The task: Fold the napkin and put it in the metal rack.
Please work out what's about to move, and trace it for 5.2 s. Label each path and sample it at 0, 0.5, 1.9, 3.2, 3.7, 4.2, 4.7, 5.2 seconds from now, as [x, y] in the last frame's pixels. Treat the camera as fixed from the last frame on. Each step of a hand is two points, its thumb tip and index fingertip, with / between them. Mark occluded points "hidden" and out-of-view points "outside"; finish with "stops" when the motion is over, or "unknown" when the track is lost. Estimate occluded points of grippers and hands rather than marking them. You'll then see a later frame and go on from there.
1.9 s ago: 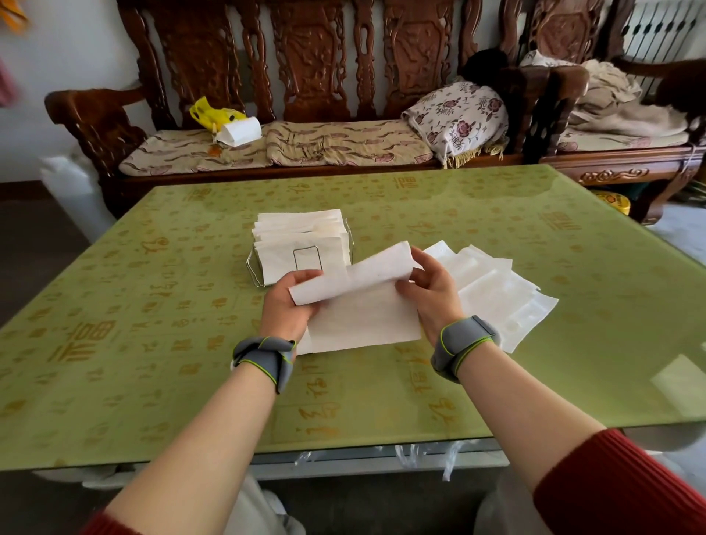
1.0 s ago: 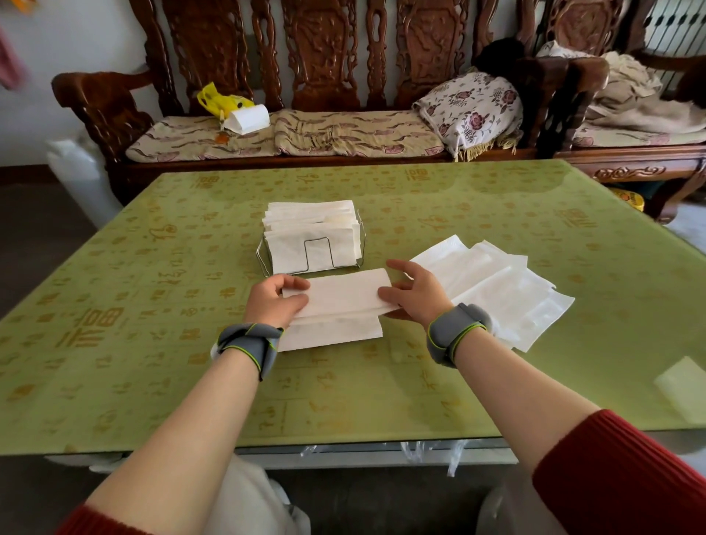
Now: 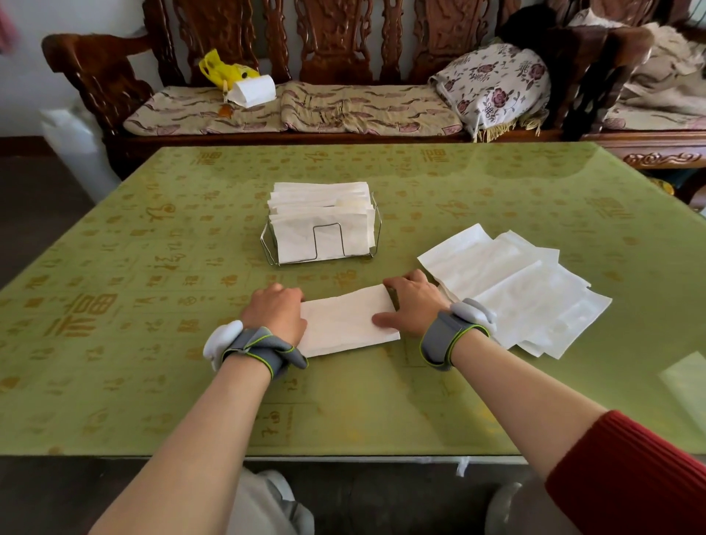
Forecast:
white paper napkin: [344, 321] [348, 281] [331, 269] [326, 226] stops
folded white napkin stack: [346, 334] [351, 276] [325, 237] [320, 189] [320, 194] [322, 190] stops
left hand: [295, 312]/[300, 299] [313, 279]/[302, 257] [299, 281]/[300, 266] [289, 228]/[288, 217] [277, 241]/[276, 237] [286, 228]/[290, 215] [279, 221]/[286, 203] [282, 224]/[285, 201]
right hand: [373, 315]/[384, 283] [397, 281]/[404, 231] [365, 271]/[357, 257] [368, 221]/[362, 217] [373, 229]/[362, 223] [361, 235]/[358, 224] [362, 219]/[349, 209] [366, 218]/[362, 201]

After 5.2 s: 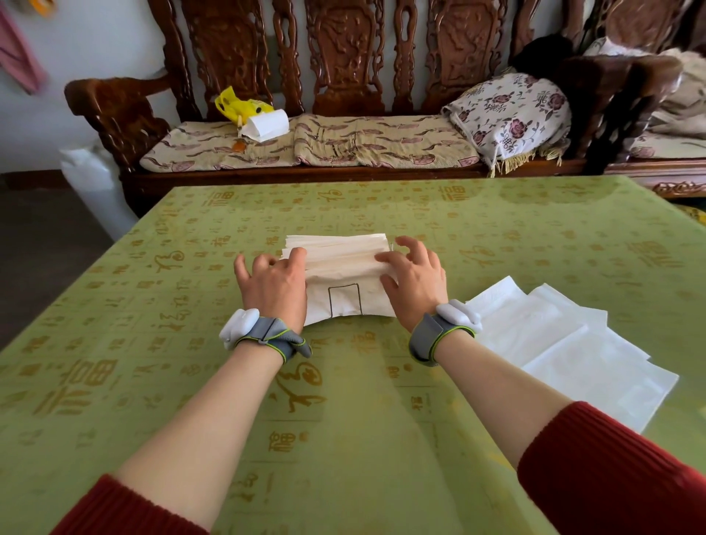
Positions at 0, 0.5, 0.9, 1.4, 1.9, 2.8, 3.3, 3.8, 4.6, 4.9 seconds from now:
white paper napkin: hidden hidden hidden [598, 384] [597, 386] [455, 405] [419, 406] [413, 418] [364, 400] [364, 399]
left hand: [294, 283]/[298, 258] [417, 344]/[429, 328] [495, 381]/[517, 351] [478, 356]/[499, 344] [480, 372]/[500, 358] [364, 371]/[389, 367] [372, 386]/[384, 368] [361, 377]/[363, 366] [312, 358]/[308, 344] [312, 365]/[316, 366]
right hand: [385, 276]/[380, 256] [458, 336]/[441, 320] [575, 371]/[552, 325] [543, 364]/[511, 339] [536, 365]/[504, 341] [456, 385]/[439, 353] [443, 379]/[427, 358] [434, 379]/[424, 358] [407, 362]/[386, 361] [408, 363]/[385, 351]

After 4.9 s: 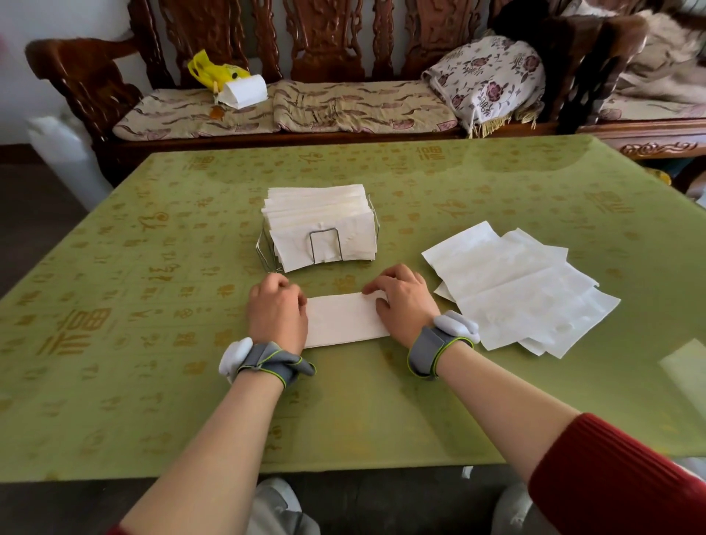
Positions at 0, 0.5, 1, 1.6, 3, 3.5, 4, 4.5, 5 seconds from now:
white paper napkin: [343, 319] [366, 327] [366, 327] [366, 327] hidden hidden hidden hidden hidden
white paper napkin: [518, 299] [518, 299] [507, 295] [413, 304] [348, 322] [362, 327] stops
white paper napkin: hidden hidden hidden hidden [470, 251] [470, 251] [479, 254] [492, 253] [493, 262]
left hand: [297, 304]/[301, 304] [459, 311]/[458, 288] [463, 297]/[470, 281] [370, 290]/[375, 268] [307, 305]/[311, 304] [374, 314]/[385, 303] [451, 283]/[453, 272] [471, 279]/[467, 265] [467, 272]/[483, 262]
right hand: [384, 297]/[364, 288] [501, 294]/[467, 276] [491, 292]/[473, 266] [450, 296]/[431, 266] [391, 299]/[376, 294] [428, 298]/[405, 276] [482, 302]/[476, 269] [484, 299]/[479, 271] [494, 288]/[489, 263]

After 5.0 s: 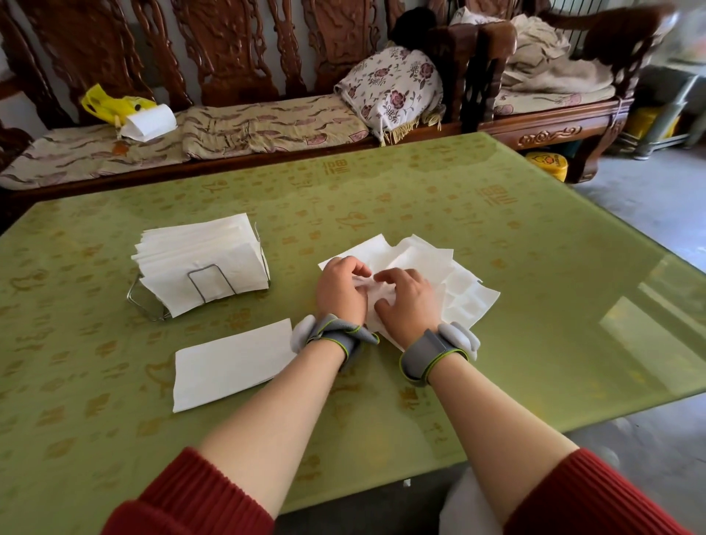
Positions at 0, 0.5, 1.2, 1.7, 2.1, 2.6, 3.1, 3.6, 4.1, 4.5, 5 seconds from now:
white paper napkin: hidden hidden hidden hidden hidden hidden hidden hidden [214, 330] [185, 281] [177, 240]
white paper napkin: [373, 276] [350, 294] [255, 318] [249, 312] [235, 314] [230, 343] [240, 361] [244, 362] [225, 329] [199, 282] [191, 245]
left hand: [354, 288]/[367, 276] [306, 288]/[316, 277] [189, 322]/[201, 300] [195, 326]/[199, 309] [198, 321]/[196, 312] [181, 332]/[176, 326] [193, 349]/[188, 335] [193, 351]/[195, 339] [195, 345]/[180, 325] [155, 296]/[148, 293] [147, 259]/[143, 256]
right hand: [382, 300]/[377, 275] [384, 278]/[394, 233] [308, 280]/[294, 256] [297, 296]/[274, 279] [272, 292]/[256, 282] [264, 308]/[268, 303] [278, 325]/[273, 317] [265, 347]/[276, 313] [263, 319]/[267, 307] [244, 268]/[242, 250] [240, 235]/[234, 216]

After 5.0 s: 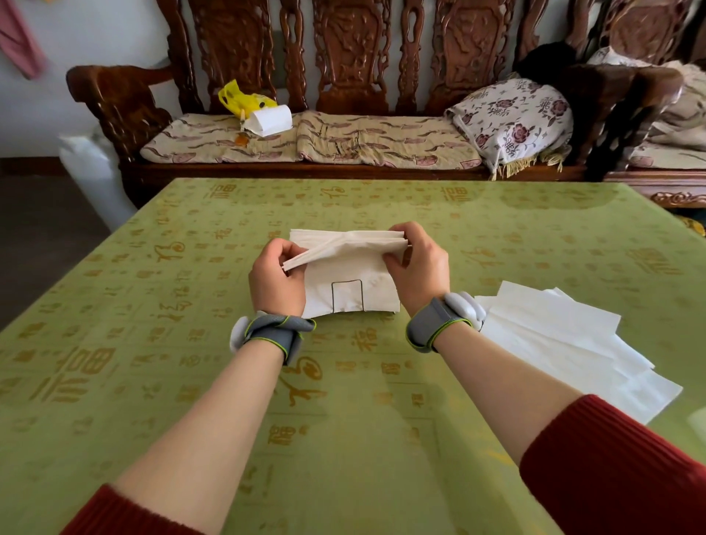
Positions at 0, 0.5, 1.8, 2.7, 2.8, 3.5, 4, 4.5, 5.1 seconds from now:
white paper napkin: [346, 252] [347, 256] [345, 278] hidden hidden hidden hidden hidden hidden
white paper napkin: [346, 256] [347, 260] [346, 288] [348, 308] stops
white paper napkin: [549, 336] [549, 336] [549, 336] [549, 336] [549, 336] [490, 349] [493, 361] [492, 369] [409, 371]
left hand: [301, 260]/[302, 258] [301, 265]/[302, 260] [291, 278]/[293, 274] [466, 369]/[482, 356] [471, 362]/[496, 346] [453, 399]/[446, 391] [455, 381]/[457, 355] [432, 356]/[426, 328] [341, 340]/[344, 338]
right hand: [392, 255]/[391, 235] [398, 258]/[392, 235] [394, 274]/[385, 265] [502, 366]/[494, 331] [515, 376]/[512, 338] [512, 376]/[513, 345] [536, 369]/[526, 333] [542, 332]/[524, 305] [451, 346]/[439, 337]

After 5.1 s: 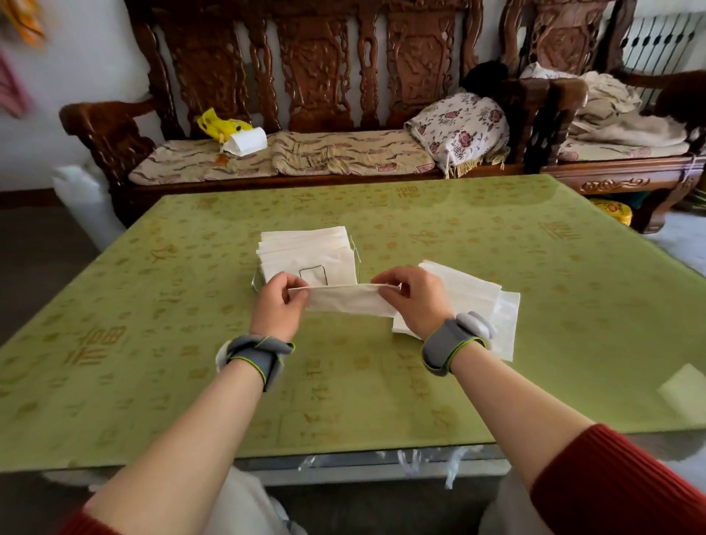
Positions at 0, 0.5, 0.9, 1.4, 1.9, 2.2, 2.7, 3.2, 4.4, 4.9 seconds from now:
white paper napkin: [346, 299] [327, 340] stops
white paper napkin: [459, 296] [459, 296] [459, 296] [459, 296] [451, 297] [430, 303] [423, 309] [415, 313] [356, 307] [316, 338]
left hand: [303, 291]/[304, 288] [287, 325]/[284, 311] [293, 331]/[299, 328] [384, 320]/[398, 303] [408, 298]/[416, 296] [389, 300]/[397, 297] [386, 339]/[399, 342] [366, 300]/[388, 290] [313, 290]/[314, 290] [267, 325]/[283, 323]
right hand: [381, 287]/[373, 282] [369, 331]/[350, 321] [362, 328]/[343, 321] [435, 310]/[426, 293] [423, 315]/[434, 286] [442, 317]/[439, 287] [455, 286]/[454, 289] [447, 292]/[438, 263] [390, 294]/[384, 277] [354, 326]/[341, 320]

